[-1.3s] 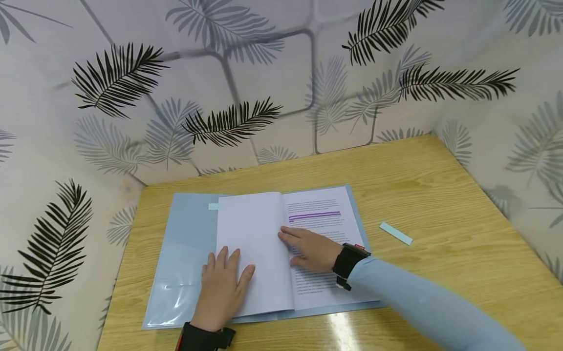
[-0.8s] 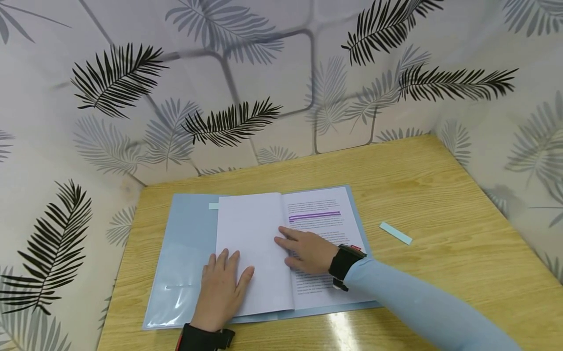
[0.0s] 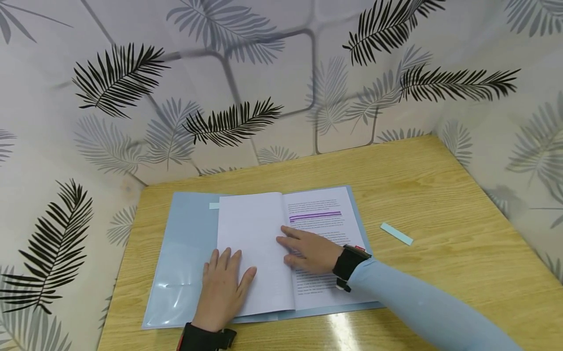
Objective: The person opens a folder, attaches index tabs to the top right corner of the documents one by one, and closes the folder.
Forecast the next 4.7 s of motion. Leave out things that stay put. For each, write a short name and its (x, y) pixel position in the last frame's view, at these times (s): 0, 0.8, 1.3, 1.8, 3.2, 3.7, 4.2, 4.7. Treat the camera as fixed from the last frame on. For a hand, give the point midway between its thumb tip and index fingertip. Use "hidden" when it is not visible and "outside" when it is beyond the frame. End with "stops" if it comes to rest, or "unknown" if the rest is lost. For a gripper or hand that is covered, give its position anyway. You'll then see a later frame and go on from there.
pad of light blue index tabs: (397, 233) (396, 233) (396, 233) (395, 234) (317, 245) (314, 244) (314, 245) (312, 235)
left hand: (251, 254) (261, 247) (269, 245) (269, 249) (308, 241) (304, 240) (309, 241) (300, 229)
right hand: (282, 243) (357, 215) (389, 226) (388, 231) (313, 237) (319, 231) (315, 233) (316, 227)

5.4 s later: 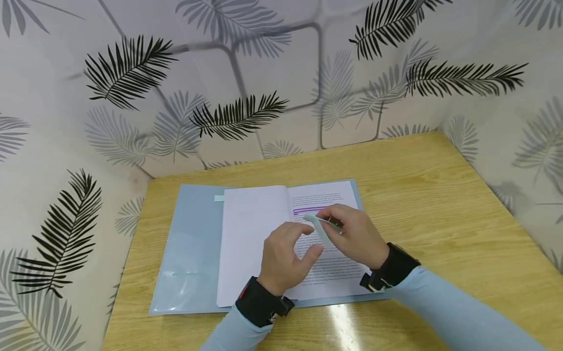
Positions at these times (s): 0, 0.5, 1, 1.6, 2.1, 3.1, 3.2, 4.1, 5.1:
pad of light blue index tabs: (325, 222) (322, 228) (328, 226) (333, 218) (384, 208) (394, 227) (393, 226) (400, 233) (400, 233)
single light blue index tab: (317, 227) (314, 232) (312, 231) (304, 231) (293, 233) (290, 235) (290, 235) (320, 240) (317, 249)
left hand: (316, 229) (311, 228) (308, 230) (303, 233) (294, 236) (290, 237) (290, 237) (318, 238) (322, 243)
right hand: (315, 220) (314, 224) (316, 221) (327, 215) (372, 204) (389, 223) (387, 221) (316, 234) (319, 238)

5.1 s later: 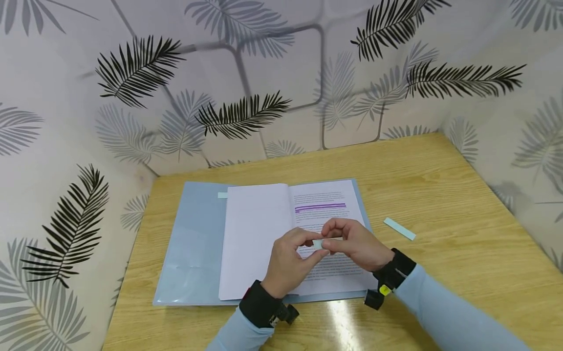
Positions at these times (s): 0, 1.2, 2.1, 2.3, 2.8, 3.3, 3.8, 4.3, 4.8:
single light blue index tab: (318, 245) (349, 187) (344, 188) stops
left hand: (323, 238) (325, 273) (325, 275) unknown
right hand: (321, 234) (340, 186) stops

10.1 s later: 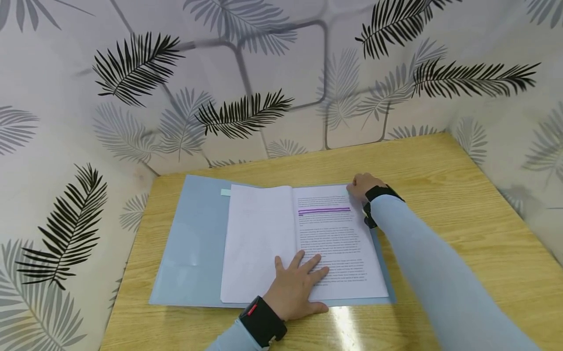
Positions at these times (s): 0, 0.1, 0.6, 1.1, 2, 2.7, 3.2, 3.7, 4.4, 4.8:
single light blue index tab: (344, 191) (346, 191) (347, 191) (345, 191) (355, 191) (355, 191) (355, 191) (355, 191) (355, 191) (358, 181)
right hand: (348, 187) (346, 189) (346, 190) (348, 189) (353, 196) (350, 239) (349, 241) (345, 242) (352, 237) (372, 219)

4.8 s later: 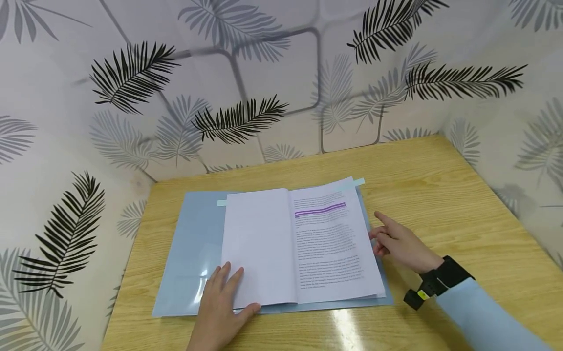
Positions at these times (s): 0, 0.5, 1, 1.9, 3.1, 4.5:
single light blue index tab: (354, 183) (333, 170) (244, 169) (223, 199) stops
printed page with purple highlighting: (332, 239) (316, 239) (267, 237) (258, 246) stops
left hand: (255, 278) (250, 272) (229, 262) (260, 263) (259, 263) (263, 260)
right hand: (368, 220) (327, 235) (298, 246) (290, 250) (290, 249) (397, 235)

